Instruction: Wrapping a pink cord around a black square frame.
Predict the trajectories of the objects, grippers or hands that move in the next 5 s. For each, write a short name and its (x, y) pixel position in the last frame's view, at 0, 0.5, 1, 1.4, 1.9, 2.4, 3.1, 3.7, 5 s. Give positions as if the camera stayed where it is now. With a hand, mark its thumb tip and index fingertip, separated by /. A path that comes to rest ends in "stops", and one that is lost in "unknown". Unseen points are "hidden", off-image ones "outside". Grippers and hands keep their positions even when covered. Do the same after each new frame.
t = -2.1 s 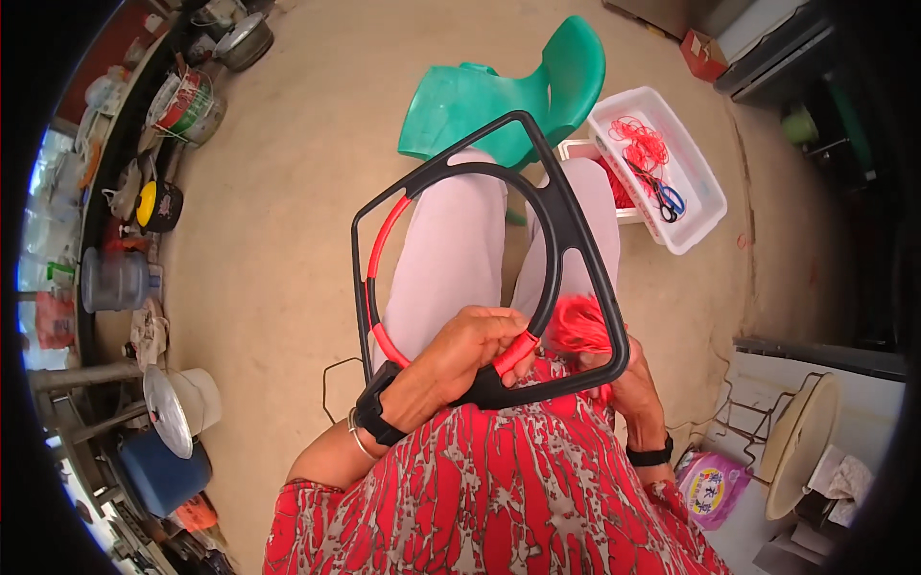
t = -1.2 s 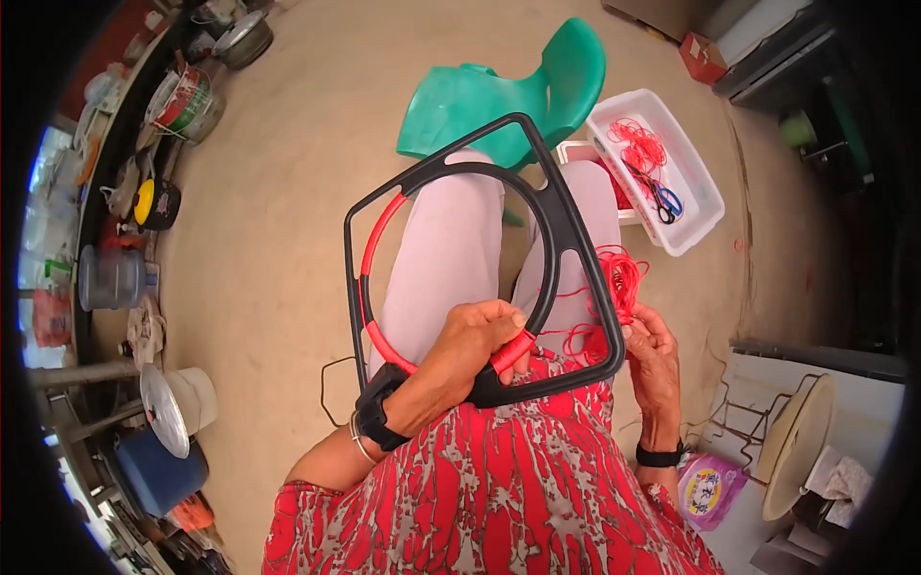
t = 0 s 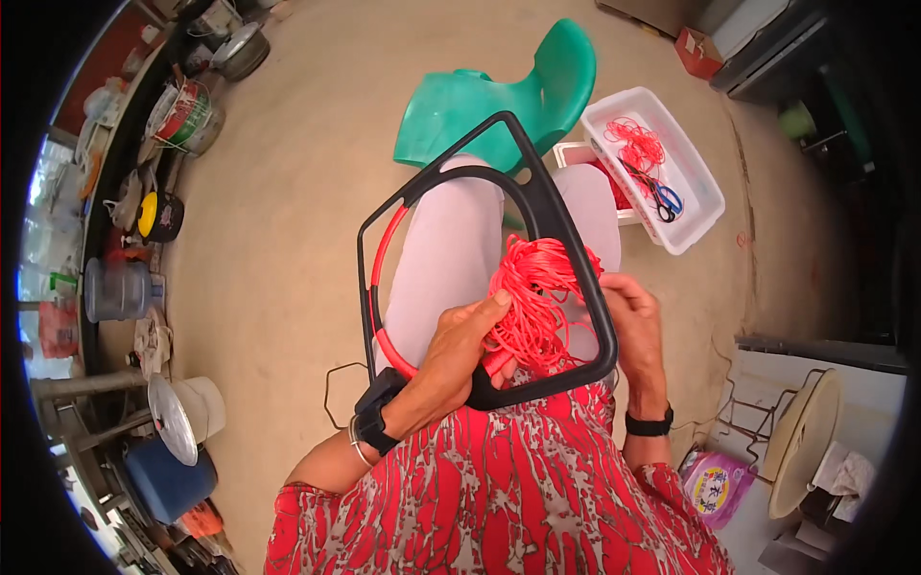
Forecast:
black square frame with inner ring: (482, 269) (493, 278) (498, 277) (496, 275) (490, 277) (495, 275) (467, 259) (468, 252) (482, 254)
bundle of pink cord: (535, 299) (539, 316) (547, 302) (656, 285) (688, 375) (667, 372) (629, 298) (624, 294) (645, 301)
left hand: (505, 294)/(527, 328) (497, 302)/(527, 315) (486, 280)/(546, 316) (501, 292)/(537, 346) (534, 320)/(543, 355) (534, 331)/(532, 344) (540, 289)/(539, 294) (537, 283)/(552, 298) (544, 310)/(552, 323)
right hand: (606, 289)/(600, 272) (603, 296)/(529, 259) (576, 267)/(542, 251) (683, 275)/(672, 276) (695, 368)/(697, 379) (674, 362)/(678, 375) (629, 297)/(616, 284) (626, 292)/(614, 278) (625, 318)/(625, 305)

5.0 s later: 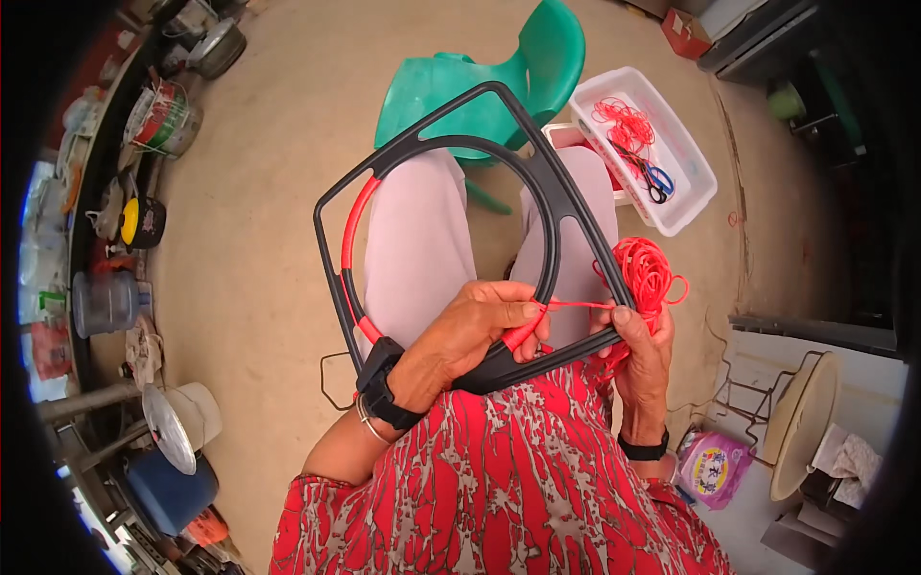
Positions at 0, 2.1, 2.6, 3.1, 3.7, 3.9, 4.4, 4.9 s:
black square frame with inner ring: (469, 244) (461, 250) (457, 255) (460, 252) (464, 253) (462, 248) (457, 252) (435, 240)
bundle of pink cord: (642, 287) (634, 286) (631, 288) (628, 319) (633, 313) (616, 321) (685, 299) (614, 274)
left hand: (536, 301)/(546, 314) (536, 306)/(537, 320) (518, 287)/(539, 323) (531, 312)/(540, 330) (530, 307)/(542, 333) (530, 296)/(536, 323) (536, 299)/(533, 321) (512, 279)/(515, 295)
right hand: (622, 307)/(620, 292) (613, 304)/(621, 291) (612, 310)/(618, 294) (621, 336)/(615, 319) (630, 328)/(629, 313) (614, 345)/(617, 322) (676, 304)/(678, 297) (607, 293)/(613, 263)

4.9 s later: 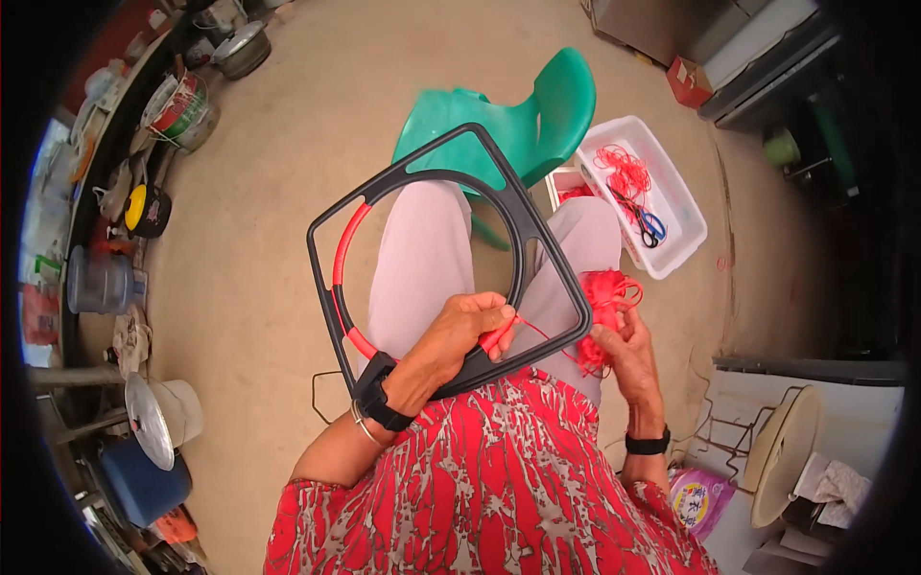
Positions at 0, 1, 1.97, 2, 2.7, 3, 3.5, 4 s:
black square frame with inner ring: (445, 267) (480, 276) (491, 289) (491, 291) (488, 287) (483, 287) (483, 287) (474, 292)
bundle of pink cord: (604, 310) (537, 291) (547, 310) (545, 309) (658, 385) (651, 366) (567, 322) (537, 320)
left hand: (512, 309)/(514, 324) (540, 316)/(537, 341) (505, 312)/(532, 366) (505, 313)/(535, 367) (539, 323)/(533, 352) (529, 334)/(528, 337) (520, 334)/(526, 324) (516, 332)/(529, 340)
right hand: (598, 327)/(604, 301) (553, 313)/(565, 297) (575, 303)/(533, 276) (576, 296)/(538, 273) (680, 372)/(669, 380) (670, 351)/(657, 352) (571, 346)/(556, 309) (533, 299)/(525, 288)

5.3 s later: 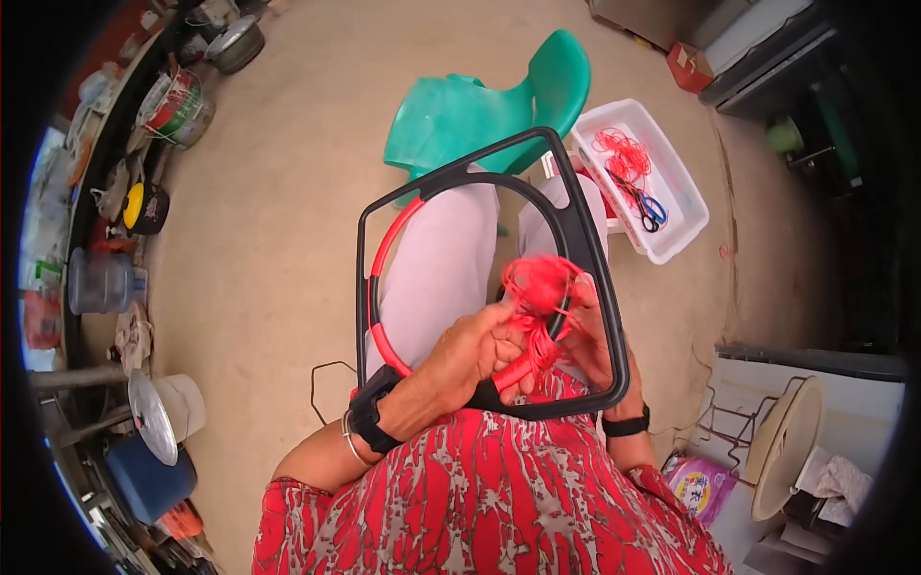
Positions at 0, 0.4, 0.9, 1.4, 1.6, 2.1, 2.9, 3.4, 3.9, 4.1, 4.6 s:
bundle of pink cord: (541, 302) (705, 345) (699, 363) (578, 337) (577, 337) (576, 338) (639, 373) (614, 329) (555, 327) (545, 319) (546, 322)
left hand: (503, 296)/(534, 342) (524, 326)/(538, 354) (528, 351)/(534, 352) (528, 339)/(537, 345) (532, 341)/(543, 340) (531, 343)/(538, 342) (544, 343)/(542, 341) (532, 338)/(540, 341) (534, 340)/(543, 336) (531, 342)/(542, 337) (519, 313)/(535, 351)
right hand: (578, 305)/(563, 284) (725, 357)/(719, 348) (716, 365)/(709, 369) (593, 340)/(577, 342) (576, 351)/(559, 348) (570, 348)/(562, 340) (646, 376)/(643, 382) (626, 352)/(605, 317) (562, 330)/(554, 312) (542, 308)/(530, 278) (586, 319)/(543, 273)

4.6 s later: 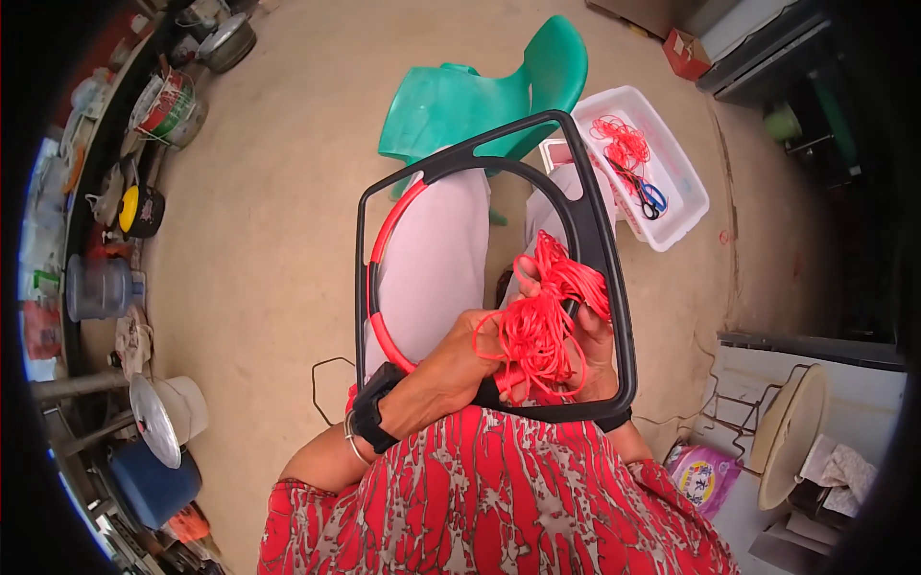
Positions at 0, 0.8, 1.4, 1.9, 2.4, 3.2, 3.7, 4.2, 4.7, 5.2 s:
black square frame with inner ring: (491, 270) (497, 278) (498, 269) (500, 270) (503, 264) (492, 261) (489, 264) (486, 267) (483, 261) (470, 266)
bundle of pink cord: (548, 313) (556, 317) (706, 356) (675, 366) (685, 409) (605, 344) (600, 333) (601, 344) (631, 321) (558, 332)
left hand: (521, 304)/(538, 343) (546, 343)/(548, 346) (544, 339)/(549, 336) (547, 336)/(547, 327) (543, 334)/(547, 330) (539, 340)/(555, 346) (540, 339)/(545, 351) (542, 343)/(544, 349) (539, 328)/(540, 347) (532, 343)/(533, 346)
right hand: (590, 309)/(544, 262) (594, 312)/(546, 280) (714, 365)/(704, 361) (689, 365)/(684, 357) (698, 405)/(697, 396) (604, 369)/(598, 347) (583, 360)/(588, 354) (595, 368)/(594, 350) (630, 357)/(625, 332) (566, 355)/(559, 344)

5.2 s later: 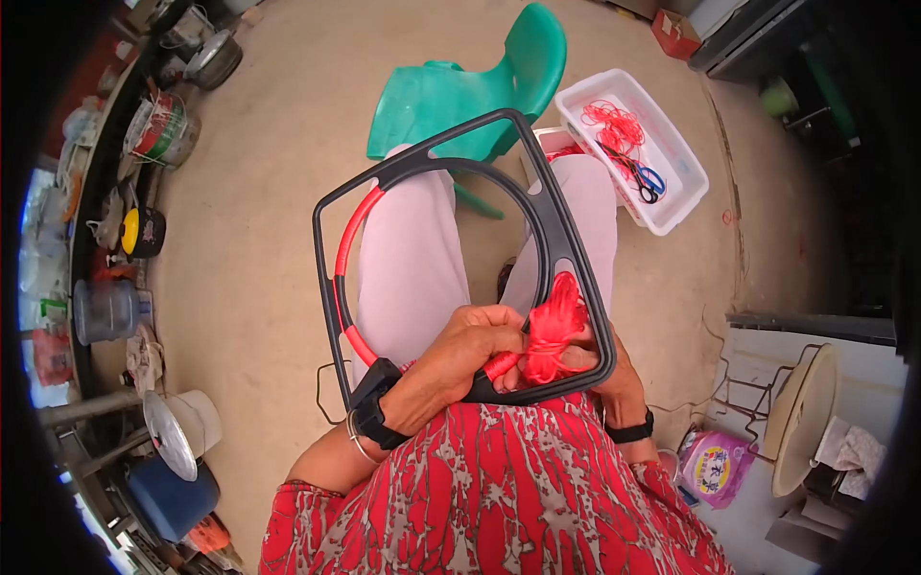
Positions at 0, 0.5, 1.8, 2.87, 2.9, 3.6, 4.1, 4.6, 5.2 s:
black square frame with inner ring: (459, 264) (457, 265) (466, 261) (465, 262) (464, 262) (457, 266) (471, 261) (473, 263) (483, 261)
bundle of pink cord: (554, 326) (529, 297) (636, 297) (610, 280) (603, 283) (535, 303) (543, 303) (596, 287) (657, 361)
left hand: (526, 339)/(528, 342) (521, 334)/(528, 337) (522, 327)/(529, 343) (518, 316)/(523, 323) (518, 317)/(523, 324) (514, 330)/(531, 333) (520, 338)/(531, 348) (524, 330)/(530, 347) (529, 319)/(529, 337)
right hand: (563, 350)/(556, 338) (518, 299)/(500, 280) (659, 318)/(640, 282) (625, 319)/(606, 284) (613, 323)/(593, 284) (518, 283)/(505, 263) (571, 311)/(525, 269) (615, 296)/(601, 279) (670, 364)/(667, 374)

